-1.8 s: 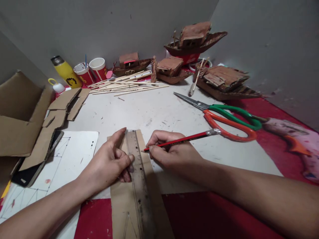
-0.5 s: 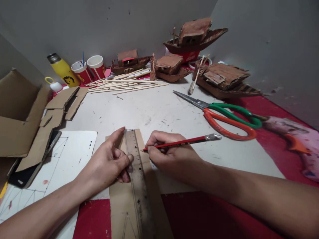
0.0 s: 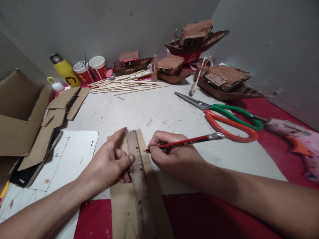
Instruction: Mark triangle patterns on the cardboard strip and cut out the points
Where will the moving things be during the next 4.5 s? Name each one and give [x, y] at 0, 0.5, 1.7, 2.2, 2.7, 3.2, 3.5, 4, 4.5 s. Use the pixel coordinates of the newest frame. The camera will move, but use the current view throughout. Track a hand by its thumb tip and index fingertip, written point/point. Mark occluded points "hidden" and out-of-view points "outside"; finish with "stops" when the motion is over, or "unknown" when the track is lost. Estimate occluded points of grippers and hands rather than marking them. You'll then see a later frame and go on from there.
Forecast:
clear plastic ruler: [139, 179] [128, 155] [129, 163] [132, 161] [136, 162] stops
red pencil: [183, 143] [189, 167] [177, 174] [185, 173] [190, 172] [187, 171] [190, 169] stops
left hand: [137, 154]/[124, 130] [114, 137]/[92, 114] [128, 236]/[153, 221] [133, 206]/[130, 170] [136, 208]/[131, 171] [137, 209]/[133, 171] [137, 209]/[132, 171] [130, 197]/[133, 170] [131, 198]/[133, 170]
right hand: [153, 151]/[153, 154] [143, 153]/[138, 145] [170, 163]/[145, 153] [170, 160]/[152, 153] [173, 160]/[155, 152] [178, 154]/[154, 152] [177, 156]/[156, 153] stops

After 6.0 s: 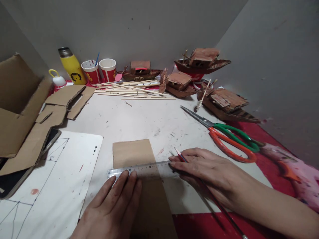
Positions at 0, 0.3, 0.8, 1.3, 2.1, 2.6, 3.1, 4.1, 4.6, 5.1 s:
clear plastic ruler: [144, 171] [144, 172] [144, 172] [145, 173] [143, 173] [141, 173] [135, 175] [116, 175] [128, 172] [139, 173]
red pencil: [206, 189] [206, 189] [206, 189] [207, 190] [205, 196] [155, 157] [138, 148] [135, 148] [144, 143] [160, 140]
left hand: [130, 210]/[141, 185] [138, 216]/[142, 184] [143, 230]/[141, 184] [144, 231]/[142, 184] [145, 234]/[140, 183] [147, 236]/[141, 182] [140, 216]/[141, 184] [149, 235]/[141, 186] [146, 233]/[142, 184] [145, 230]/[142, 185]
right hand: [193, 172]/[170, 166] [192, 173]/[169, 166] [191, 173]/[171, 167] [189, 174]/[168, 167] [184, 176]/[165, 169] [124, 167]/[124, 175] [115, 162]/[119, 170] [115, 163]/[121, 172] [127, 162]/[135, 169] [139, 159]/[145, 168]

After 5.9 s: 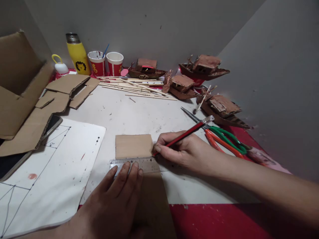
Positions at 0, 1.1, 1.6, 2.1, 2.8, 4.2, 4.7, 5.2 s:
clear plastic ruler: [141, 165] [144, 170] [166, 145] [153, 152] [179, 129] [193, 123] [189, 124] [155, 144]
red pencil: [183, 135] [189, 181] [217, 180] [191, 180] [214, 181] [233, 185] [231, 184] [227, 194]
cardboard strip with pencil marks: [146, 195] [146, 195] [146, 195] [132, 198] [133, 195] [136, 190] [137, 188] [138, 199]
left hand: [144, 219]/[142, 175] [144, 222]/[143, 179] [110, 148]/[106, 134] [125, 163]/[122, 148] [116, 166]/[118, 139] [120, 167]/[114, 136] [119, 169]/[111, 137] [109, 174]/[108, 146]
right hand: [155, 147]/[160, 159] [168, 177]/[159, 158] [188, 172]/[180, 147] [171, 174]/[159, 144] [188, 172]/[180, 141] [198, 159]/[185, 149] [198, 159]/[181, 145] [184, 184]/[166, 164]

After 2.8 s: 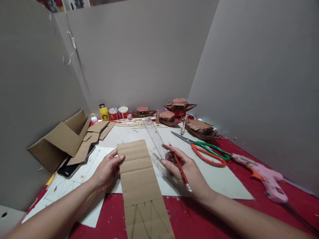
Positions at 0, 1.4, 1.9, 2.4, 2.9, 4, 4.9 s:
clear plastic ruler: [156, 140] [162, 136] [161, 138] [146, 149] [147, 156] [131, 141] [135, 150]
red pencil: [179, 166] [188, 165] [187, 165] [184, 170] [183, 145] [164, 148] [150, 178]
cardboard strip with pencil marks: [141, 187] [145, 194] [146, 192] [147, 202] stops
left hand: [127, 156]/[128, 148] [130, 164]/[127, 151] [130, 164]/[126, 151] [124, 160]/[123, 145] [132, 155]/[132, 156] [129, 147]/[130, 144] [134, 148]/[136, 147]
right hand: [162, 159]/[162, 148] [167, 153]/[164, 151] [166, 153]/[162, 150] [160, 164]/[156, 162] [160, 146]/[156, 143] [148, 150]/[149, 152] [152, 190]/[142, 186]

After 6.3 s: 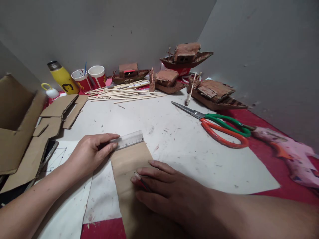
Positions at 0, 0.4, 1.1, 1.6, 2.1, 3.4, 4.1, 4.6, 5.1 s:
red pencil: [145, 185] [146, 185] [148, 184] [148, 185] [145, 184] [146, 184] [149, 177] [159, 145] [157, 144]
right hand: [156, 208]/[134, 200] [155, 205]/[134, 198] [152, 205]/[136, 199] [153, 205]/[137, 199] [154, 207]/[137, 198] [154, 211]/[136, 199] [155, 206]/[133, 191] [132, 142]/[129, 150] [130, 143]/[133, 151]

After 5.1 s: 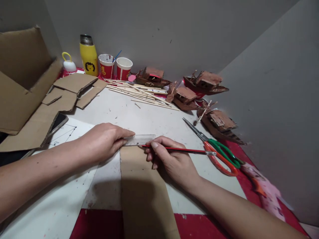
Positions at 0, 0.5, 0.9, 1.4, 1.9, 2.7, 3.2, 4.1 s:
red pencil: [177, 149] [176, 150] [176, 151] [176, 151] [177, 152] [189, 148] [215, 143] [212, 143]
left hand: [125, 140]/[134, 137] [124, 141]/[134, 138] [125, 140]/[134, 139] [125, 141]/[133, 139] [127, 141]/[134, 140] [126, 141]/[134, 139] [131, 141]/[134, 136] [132, 141]/[134, 134]
right hand: [150, 141]/[146, 149] [148, 143]/[145, 150] [148, 144]/[146, 152] [148, 144]/[145, 151] [148, 144]/[146, 152] [159, 137]/[152, 141] [183, 134]/[177, 141] [178, 137]/[176, 139]

